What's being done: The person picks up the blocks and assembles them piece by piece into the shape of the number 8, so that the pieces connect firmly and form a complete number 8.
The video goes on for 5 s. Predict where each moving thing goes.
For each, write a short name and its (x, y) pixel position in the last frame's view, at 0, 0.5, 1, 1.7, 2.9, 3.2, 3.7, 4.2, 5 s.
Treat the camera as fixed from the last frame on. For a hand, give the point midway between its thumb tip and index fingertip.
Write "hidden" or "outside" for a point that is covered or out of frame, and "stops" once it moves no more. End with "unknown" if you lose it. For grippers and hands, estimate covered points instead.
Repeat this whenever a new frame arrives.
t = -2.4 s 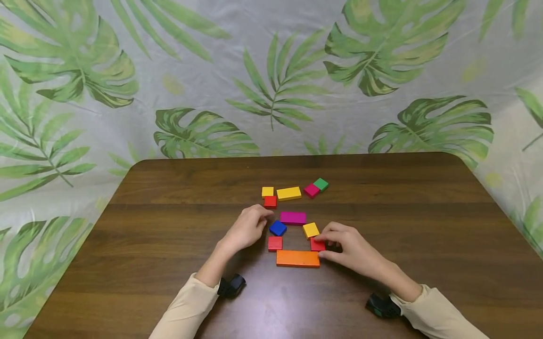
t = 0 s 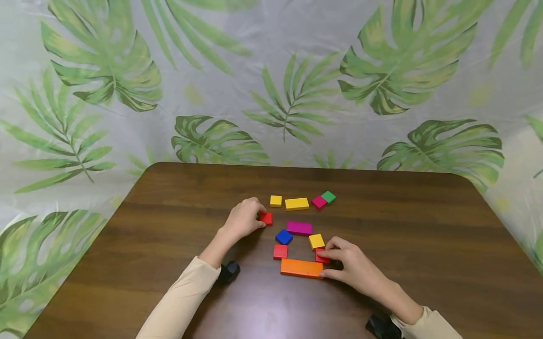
red square block: (266, 218) (253, 236) (255, 257) (266, 273) (276, 279) stops
left hand: (270, 219) (256, 236) (256, 258) (269, 273) (278, 278) (278, 276) (269, 264) (260, 216) (283, 200)

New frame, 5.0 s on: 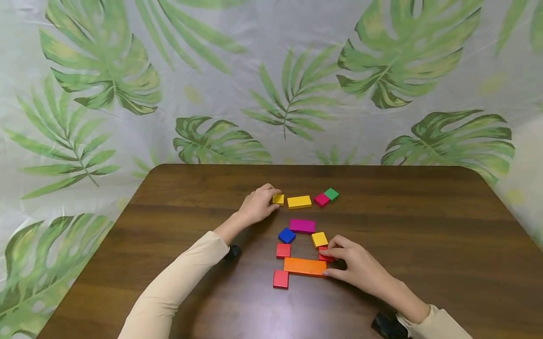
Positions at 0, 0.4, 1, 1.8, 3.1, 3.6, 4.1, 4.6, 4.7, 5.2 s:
yellow square block: (278, 199) (275, 204) (262, 222) (252, 254) (260, 297) (268, 299) (272, 298) stops
left hand: (284, 198) (281, 204) (268, 220) (257, 254) (263, 291) (267, 295) (270, 295) stops

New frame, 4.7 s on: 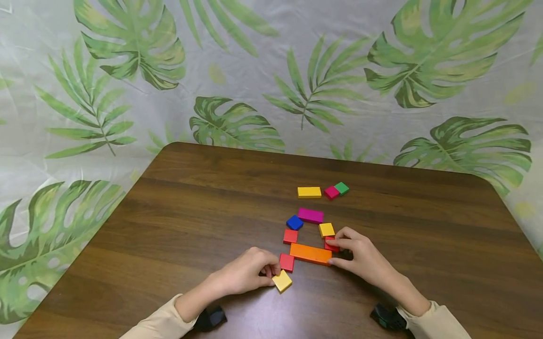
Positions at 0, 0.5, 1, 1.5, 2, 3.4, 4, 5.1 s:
green square block: (341, 188) (341, 188) (341, 188) (341, 188) (341, 188) (341, 188) (342, 189) (347, 200)
left hand: (279, 277) (279, 277) (295, 250) (298, 256) stops
right hand: (330, 251) (330, 250) (331, 251) (331, 251) (330, 252) (350, 192) (348, 192) (353, 201)

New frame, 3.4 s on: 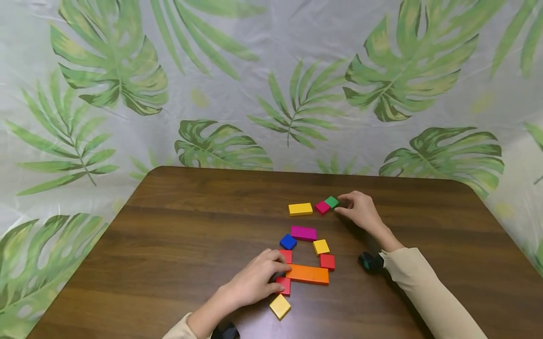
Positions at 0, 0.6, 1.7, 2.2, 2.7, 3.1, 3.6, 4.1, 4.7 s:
green square block: (332, 202) (331, 202) (337, 213) (352, 235) (360, 255) (359, 271) (350, 286) (340, 295) (334, 294)
right hand: (340, 204) (337, 204) (343, 213) (358, 235) (364, 256) (363, 272) (354, 288) (345, 296) (339, 294)

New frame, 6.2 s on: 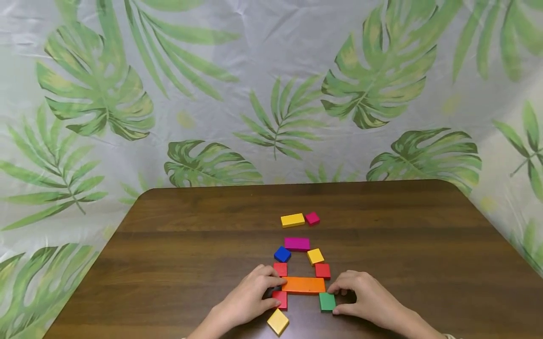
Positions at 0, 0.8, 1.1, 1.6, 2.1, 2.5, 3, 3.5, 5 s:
right hand: (332, 302) (330, 302) (331, 302) (331, 302) (331, 302) (333, 296) (333, 265) (327, 228) (318, 217)

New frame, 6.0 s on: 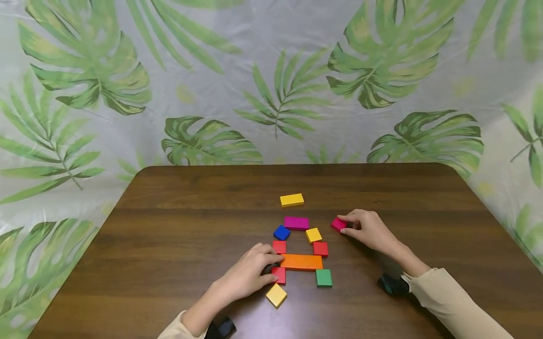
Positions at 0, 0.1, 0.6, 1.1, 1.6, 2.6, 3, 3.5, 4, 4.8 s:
magenta square block: (339, 224) (340, 227) (346, 238) (348, 254) (354, 272) (333, 301) (328, 299) stops
right hand: (342, 223) (344, 225) (351, 238) (352, 256) (357, 273) (336, 302) (334, 301) stops

